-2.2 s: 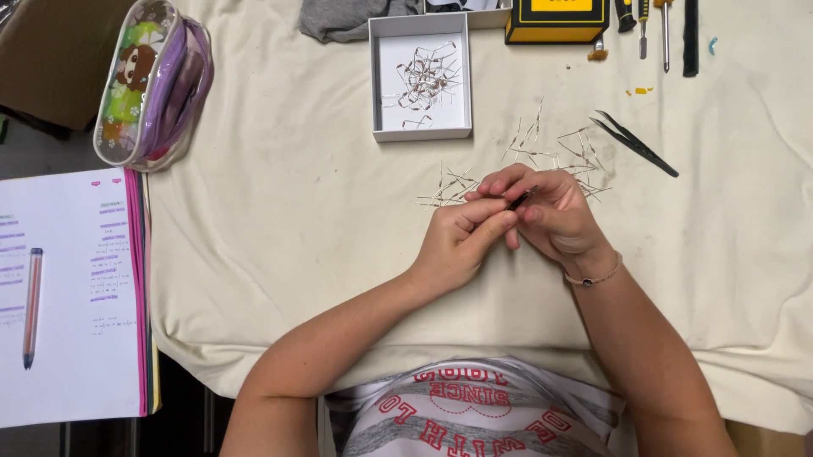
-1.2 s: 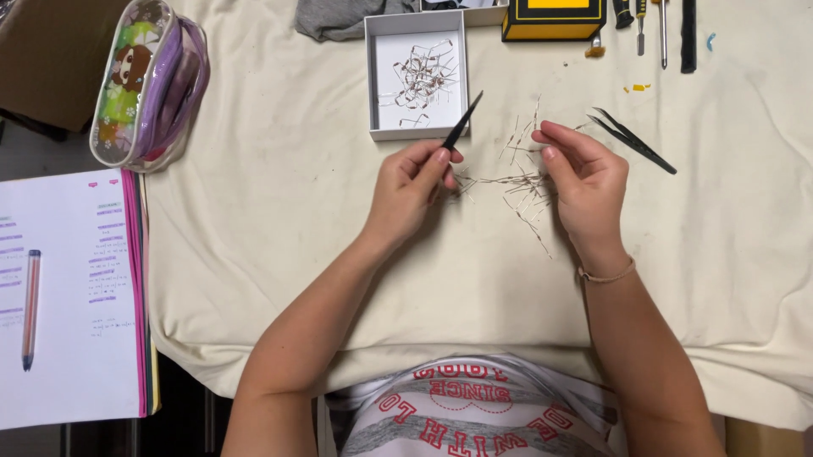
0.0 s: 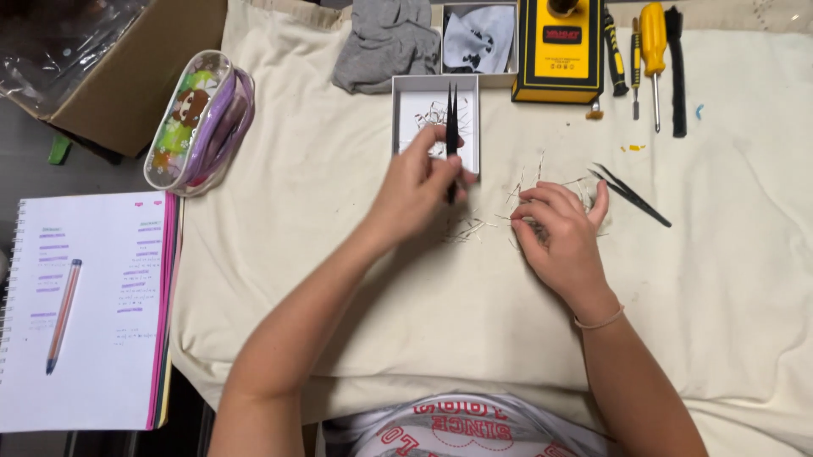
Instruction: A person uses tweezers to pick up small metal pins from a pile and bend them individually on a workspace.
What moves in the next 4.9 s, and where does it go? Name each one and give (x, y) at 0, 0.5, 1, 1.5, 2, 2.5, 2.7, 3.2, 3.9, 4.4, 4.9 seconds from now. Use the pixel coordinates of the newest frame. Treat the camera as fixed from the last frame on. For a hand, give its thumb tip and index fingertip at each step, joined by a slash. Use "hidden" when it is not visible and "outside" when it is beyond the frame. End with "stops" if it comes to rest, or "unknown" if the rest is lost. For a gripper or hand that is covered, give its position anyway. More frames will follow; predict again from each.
straight black tweezers: (452, 133) (483, 185) (483, 156) (487, 203) (496, 218) (499, 215) (490, 204) (443, 168) (439, 166) (449, 171) (496, 216)
pile of straight metal pins: (518, 213) (518, 213) (518, 213) (518, 213) (518, 213) (518, 213) (518, 213) (541, 221) (515, 213) (513, 203) (513, 203)
small metal pin: hidden (519, 197) (521, 200) (515, 197) (522, 203) (519, 199) (511, 189) (455, 150) (452, 146) (461, 154) (515, 200)
left hand: (453, 161)/(461, 144) (481, 203)/(491, 199) (480, 178)/(491, 174) (481, 213)/(495, 211) (491, 225)/(504, 226) (488, 223)/(501, 235) (480, 213)/(492, 225) (436, 180)/(452, 198) (430, 178)/(447, 193) (441, 184)/(455, 199) (488, 222)/(498, 237)
right hand: (514, 222)/(516, 222) (545, 203)/(541, 213) (542, 188)/(537, 191) (542, 193)/(528, 179) (534, 203)/(539, 191) (526, 207)/(532, 193) (540, 197)/(553, 172) (552, 237)/(602, 202) (435, 284)/(437, 248) (545, 179)/(545, 147) (550, 193)/(528, 171)

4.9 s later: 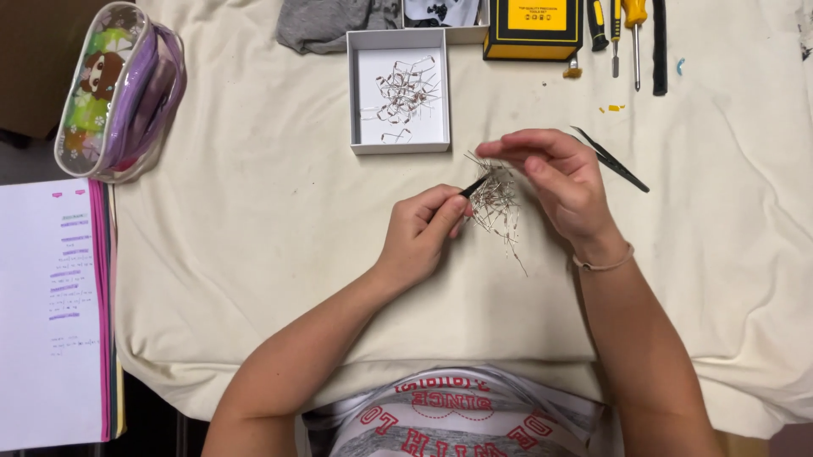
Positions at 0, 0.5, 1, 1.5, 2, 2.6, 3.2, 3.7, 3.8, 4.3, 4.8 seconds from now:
straight black tweezers: (470, 189) (490, 211) (491, 214) (491, 209) (495, 207) (497, 207) (496, 206) (495, 205) (494, 205) (433, 126) (453, 127)
small metal pin: (490, 171) (512, 199) (511, 200) (507, 196) (509, 193) (512, 193) (511, 191) (511, 189) (511, 188) (456, 103) hidden
left hand: (461, 196)/(473, 213) (480, 215)/(490, 237) (487, 213)/(497, 234) (483, 214)/(496, 233) (488, 215)/(500, 234) (489, 215)/(502, 233) (489, 213)/(501, 231) (487, 211)/(501, 229) (486, 210)/(500, 228) (421, 142)/(431, 153) (344, 86)/(373, 104)
right hand: (527, 162)/(503, 138) (516, 210)/(495, 189) (519, 220)/(499, 189) (507, 222)/(493, 188) (514, 210)/(498, 170) (509, 211)/(495, 190) (507, 213)/(487, 206) (500, 210)/(485, 205) (500, 210)/(483, 202) (524, 153)/(524, 142) (515, 174)/(511, 179)

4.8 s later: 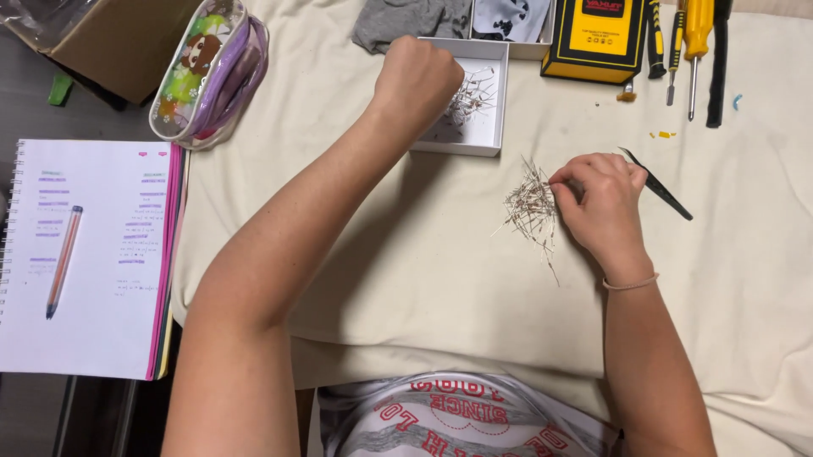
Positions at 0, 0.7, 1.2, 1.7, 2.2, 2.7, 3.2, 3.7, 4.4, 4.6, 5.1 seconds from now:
straight black tweezers: (509, 128) (541, 132) (516, 170) (534, 183) (534, 183) (548, 197) (548, 198) (548, 199) (553, 200) (556, 202) (564, 214)
small metal pin: hidden hidden (566, 159) (561, 175) (557, 172) (562, 190) (562, 190) (563, 192) (569, 191) (571, 191) (573, 202)
left hand: (406, 86)/(430, 105) (523, 141)/(532, 132) (509, 178)/(519, 174) (522, 190)/(531, 196) (521, 191)/(530, 205) (534, 206)/(543, 225) (535, 207)/(543, 228) (537, 207)/(546, 227) (541, 208)/(551, 226) (544, 210)/(554, 229) (552, 220)/(557, 240)
right hand: (558, 185)/(554, 189) (561, 181)/(560, 179) (571, 171)/(566, 164) (557, 180)/(558, 176) (560, 179)/(560, 173) (588, 180)/(567, 158) (577, 203)/(555, 175) (570, 210)/(554, 179) (561, 210)/(559, 178) (565, 210)/(563, 177) (571, 224)/(560, 194)

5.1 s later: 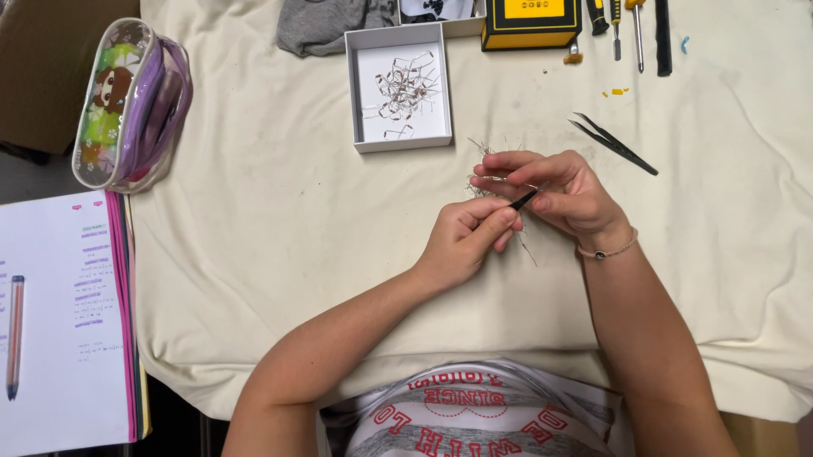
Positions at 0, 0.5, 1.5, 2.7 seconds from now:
straight black tweezers: (520, 203) (521, 201) (513, 192) (479, 262)
small metal pin: (530, 185) (531, 184) (527, 178) (492, 166)
left hand: (513, 207)/(522, 227) (513, 206)/(521, 225) (506, 201)/(518, 218) (480, 191)/(479, 164)
right hand: (532, 209)/(515, 180) (531, 209)/(509, 176) (534, 199)/(513, 173) (495, 174)/(503, 165)

